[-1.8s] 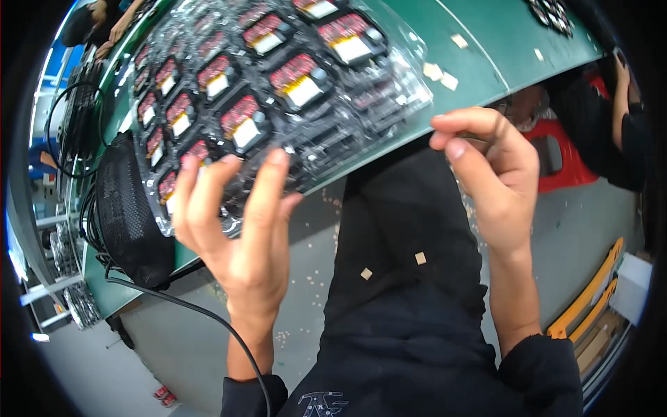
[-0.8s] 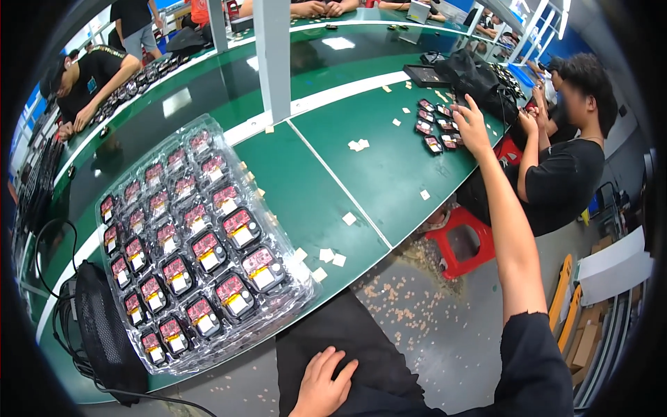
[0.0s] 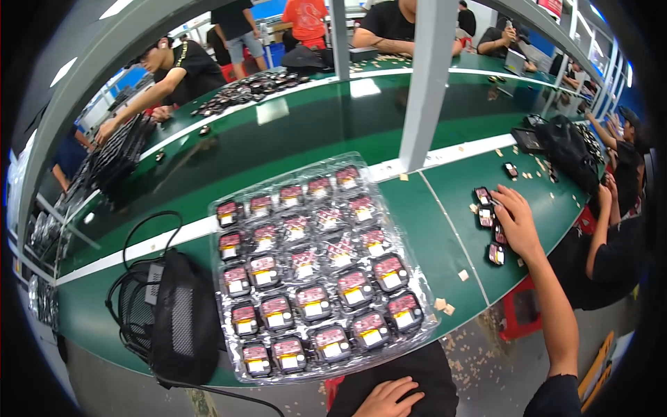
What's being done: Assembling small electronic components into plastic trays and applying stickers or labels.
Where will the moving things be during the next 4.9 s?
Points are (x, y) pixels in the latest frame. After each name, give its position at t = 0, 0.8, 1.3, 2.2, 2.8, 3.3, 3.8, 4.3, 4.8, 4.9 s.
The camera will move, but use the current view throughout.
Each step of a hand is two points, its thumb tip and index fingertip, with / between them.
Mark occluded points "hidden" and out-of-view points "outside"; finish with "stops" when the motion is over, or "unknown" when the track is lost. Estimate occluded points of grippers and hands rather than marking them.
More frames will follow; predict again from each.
metal tweezers: hidden hidden hidden (434, 370) (411, 378) stops
black watch module with red circuit board: (496, 253) (475, 297) (475, 297) (438, 379) (392, 388) (393, 388) stops
black watch module with red circuit board: (499, 234) (449, 259) stops
black watch module with red circuit board: (482, 195) (433, 196) stops
black watch module with red circuit board: (486, 217) (429, 227) stops
black watch module with red circuit board: (510, 170) (516, 166) (491, 212) stops
left hand: (410, 405)/(421, 395) (407, 405)/(417, 395) (406, 404)/(416, 394) (410, 405)/(413, 376) (393, 399)/(391, 369) (399, 401)/(386, 370) (401, 401)/(389, 370) stops
right hand: (500, 209)/(495, 194) (511, 162)/(513, 164) (512, 238)/(511, 234) (429, 394)/(439, 352) (403, 395)/(408, 354) (416, 380)/(418, 373) stops

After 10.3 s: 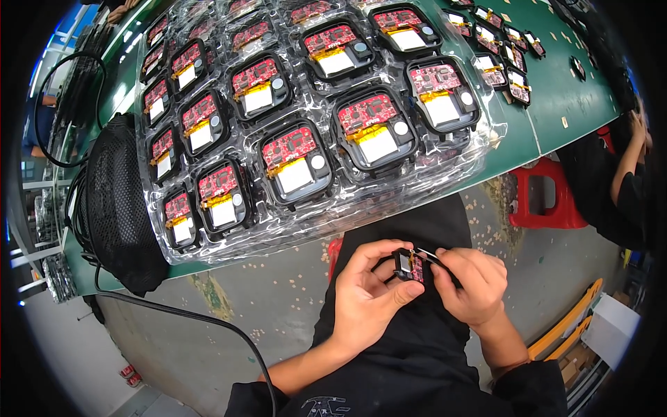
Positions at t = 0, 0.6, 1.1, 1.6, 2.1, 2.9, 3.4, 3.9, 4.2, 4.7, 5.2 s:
metal tweezers: (434, 260) (426, 262) (425, 262) (426, 263) (430, 268) (509, 104) (507, 108) (509, 124) (540, 169) (466, 289) (435, 269)
black watch module with red circuit board: (410, 266) (409, 270) (410, 271) (415, 275) (421, 280) (240, 48) (245, 37) stops
black watch module with red circuit board: (518, 87) (518, 87) (518, 87) (518, 87) (518, 87) (518, 87) (515, 87) (512, 104) (523, 155) (439, 265) (396, 266)
right hand: (436, 265)/(441, 254) (435, 267)/(437, 261) (434, 267)/(438, 262) (435, 269)/(439, 263) (442, 269)/(449, 260) (501, 114)/(513, 94) (501, 117)/(515, 101) (507, 125)/(522, 123) (516, 183)/(548, 184) (440, 292)/(463, 279) (429, 279)/(434, 259)

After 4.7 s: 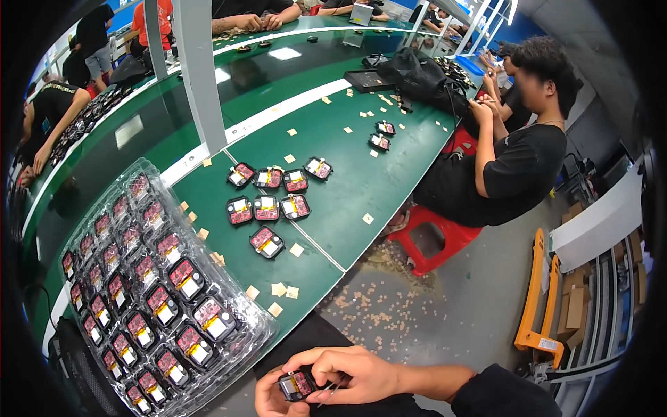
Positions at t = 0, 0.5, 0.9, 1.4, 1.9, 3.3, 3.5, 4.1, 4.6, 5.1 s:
metal tweezers: (333, 388) (300, 386) (307, 368) (306, 371) (303, 371) (304, 367) (304, 369) (307, 370) stops
black watch module with red circuit board: (297, 385) (273, 394) (290, 381) (285, 386) (286, 383) (289, 380) (290, 380) (291, 381) (294, 381) (297, 380)
left hand: (303, 403)/(274, 365) (280, 405)/(262, 374) (297, 396)/(279, 365) (296, 400)/(274, 369) (297, 396)/(273, 368) (300, 391)/(278, 365) (301, 391)/(278, 366) (305, 392)/(281, 368) (307, 392)/(283, 367) (311, 391)/(286, 366)
right hand: (315, 397)/(326, 383) (301, 393)/(295, 381) (318, 367)/(315, 362) (314, 373)/(313, 366) stops

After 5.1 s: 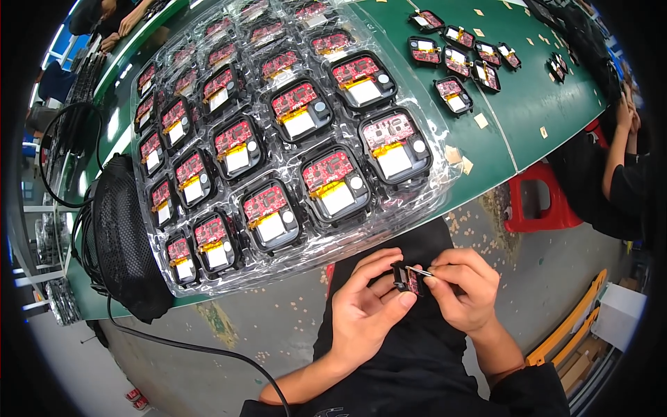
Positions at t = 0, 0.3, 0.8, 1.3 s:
metal tweezers: (422, 272) (418, 270) (504, 223) (453, 131)
black watch module with red circuit board: (407, 279) (405, 278) (400, 339) (263, 73)
left hand: (411, 299)/(399, 257) (409, 297)/(396, 259) (417, 363)/(392, 330) (282, 81)/(259, 62)
right hand: (426, 276)/(432, 272) (424, 276)/(431, 272) (490, 217)/(499, 208) (451, 139)/(463, 114)

